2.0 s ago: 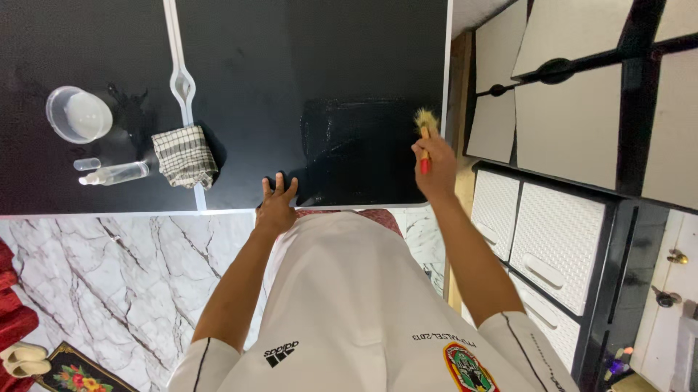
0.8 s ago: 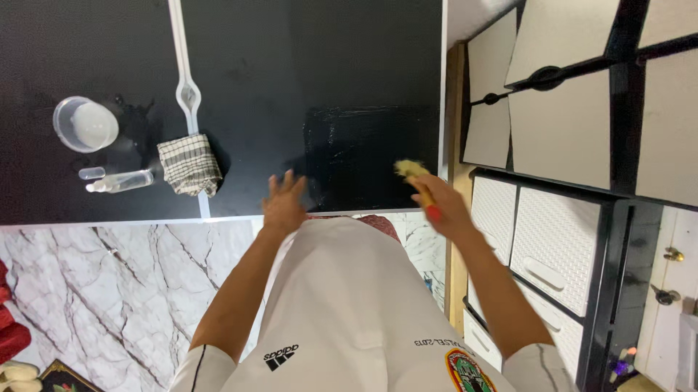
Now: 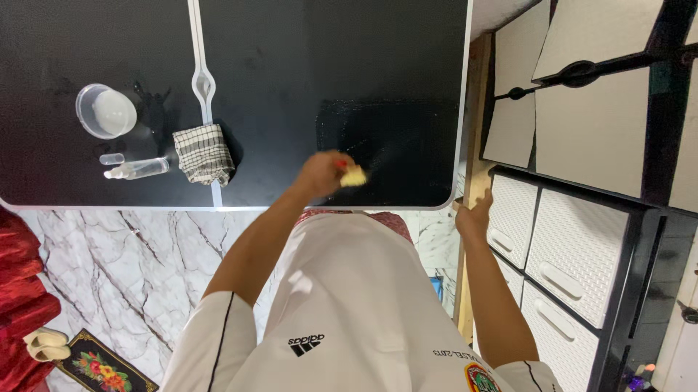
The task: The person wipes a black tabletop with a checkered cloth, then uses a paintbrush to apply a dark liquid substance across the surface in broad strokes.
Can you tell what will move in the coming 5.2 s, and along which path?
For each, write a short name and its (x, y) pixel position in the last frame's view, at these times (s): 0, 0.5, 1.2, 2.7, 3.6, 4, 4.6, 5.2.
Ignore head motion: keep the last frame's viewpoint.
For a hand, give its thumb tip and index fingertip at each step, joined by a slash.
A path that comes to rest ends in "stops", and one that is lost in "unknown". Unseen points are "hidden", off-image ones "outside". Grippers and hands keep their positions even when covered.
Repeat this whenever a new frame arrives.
wooden paintbrush with red tip: (349, 171) (350, 178) (333, 116) (371, 162) (393, 185) (443, 167) (437, 164) (392, 154)
left hand: (345, 176)/(354, 165) (351, 188)/(361, 173) (342, 129)/(345, 112) (369, 164)/(371, 152) (381, 201)/(387, 171) (254, 183)/(224, 165) (280, 183)/(229, 170) (282, 183)/(229, 170)
right hand: (462, 207)/(487, 185) (428, 210)/(448, 194) (420, 216)/(446, 201) (428, 209)/(452, 196) (386, 187)/(393, 183) (439, 171)/(447, 153) (431, 172)/(433, 159) (384, 148)/(385, 138)

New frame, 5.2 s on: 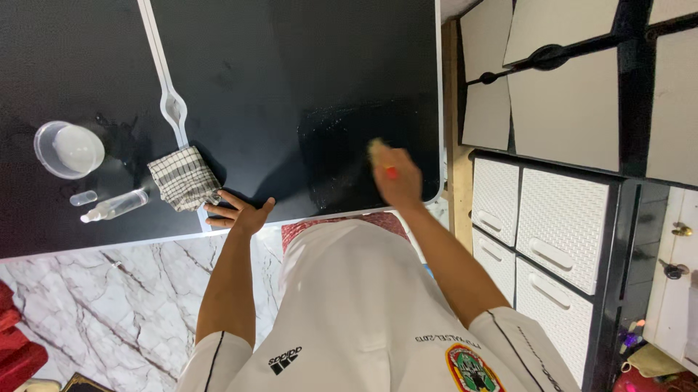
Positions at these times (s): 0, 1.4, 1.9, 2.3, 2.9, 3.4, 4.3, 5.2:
wooden paintbrush with red tip: (384, 160) (405, 128) (310, 134) (434, 104) (398, 115) (316, 147) (358, 171) (432, 177)
right hand: (375, 156)/(376, 146) (407, 122)/(408, 113) (307, 141)/(302, 125) (423, 112)/(424, 93) (402, 103)/(403, 108) (316, 149)/(309, 135) (360, 167)/(358, 159) (427, 178)/(425, 167)

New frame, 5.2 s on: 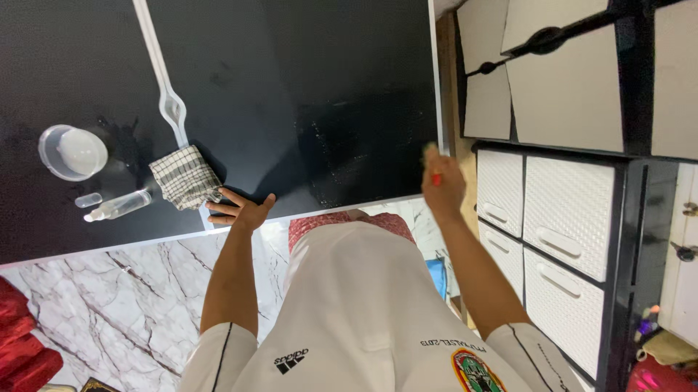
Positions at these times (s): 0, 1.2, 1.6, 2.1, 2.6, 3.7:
wooden paintbrush with red tip: (433, 164) (343, 197) (421, 172) (332, 177) (317, 153) (437, 183)
right hand: (428, 165)/(426, 154) (343, 201)/(338, 190) (416, 180)/(414, 166) (333, 182)/(319, 170) (318, 163)/(301, 157) (431, 181)/(434, 168)

